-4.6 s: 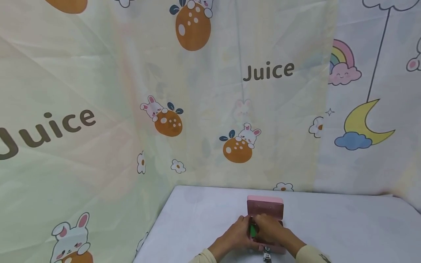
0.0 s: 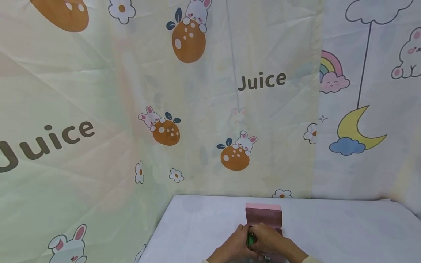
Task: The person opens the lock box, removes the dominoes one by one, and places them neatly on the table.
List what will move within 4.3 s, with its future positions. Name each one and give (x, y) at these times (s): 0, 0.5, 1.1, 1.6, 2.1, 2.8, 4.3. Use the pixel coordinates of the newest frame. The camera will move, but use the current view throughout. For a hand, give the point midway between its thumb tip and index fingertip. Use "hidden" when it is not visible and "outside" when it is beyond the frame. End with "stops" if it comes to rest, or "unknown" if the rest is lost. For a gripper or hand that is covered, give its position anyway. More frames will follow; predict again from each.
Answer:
green domino: (251, 240) (252, 238) (254, 238) (260, 237) (266, 236) (273, 236) (284, 235)
right hand: (251, 246) (251, 246) (255, 246) (261, 243) (269, 243) (275, 244) (285, 240)

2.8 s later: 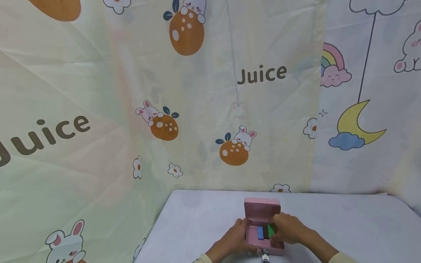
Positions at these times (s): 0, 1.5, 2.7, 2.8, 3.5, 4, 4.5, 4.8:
green domino: (271, 231) (282, 229) (288, 237) (288, 238) (288, 241) (287, 240) (288, 245) (288, 245)
right hand: (273, 238) (282, 234) (289, 243) (289, 244) (288, 246) (288, 246) (290, 242) (287, 238)

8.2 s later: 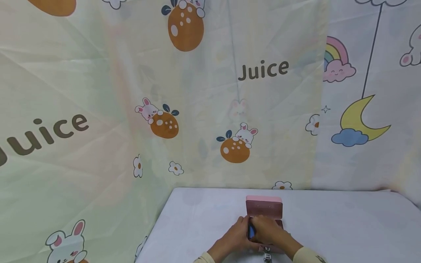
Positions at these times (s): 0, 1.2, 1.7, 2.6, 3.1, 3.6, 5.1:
light blue domino: (252, 232) (252, 231) (251, 232) (252, 232) (252, 233) (253, 232) (261, 232)
right hand: (251, 235) (250, 234) (251, 235) (250, 235) (251, 236) (254, 238) (263, 239)

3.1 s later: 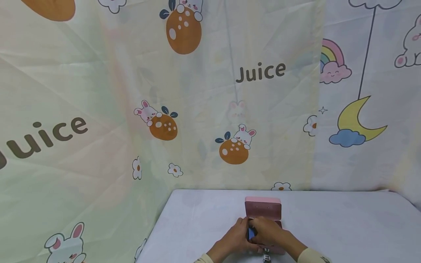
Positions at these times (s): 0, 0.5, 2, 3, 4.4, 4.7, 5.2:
light blue domino: (251, 234) (252, 233) (260, 233) (266, 232) (274, 230) (275, 230) (278, 230)
right hand: (251, 237) (253, 239) (262, 240) (266, 237) (274, 235) stops

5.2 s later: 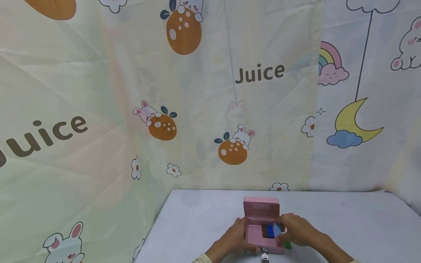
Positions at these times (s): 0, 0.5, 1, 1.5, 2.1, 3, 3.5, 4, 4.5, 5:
light blue domino: (277, 230) (282, 231) (289, 233) (293, 237) (294, 241) (293, 241) (293, 240) (294, 244) stops
right hand: (276, 235) (282, 236) (289, 239) (293, 243) (294, 247) (294, 246) (293, 246) (290, 236) (278, 230) (271, 232)

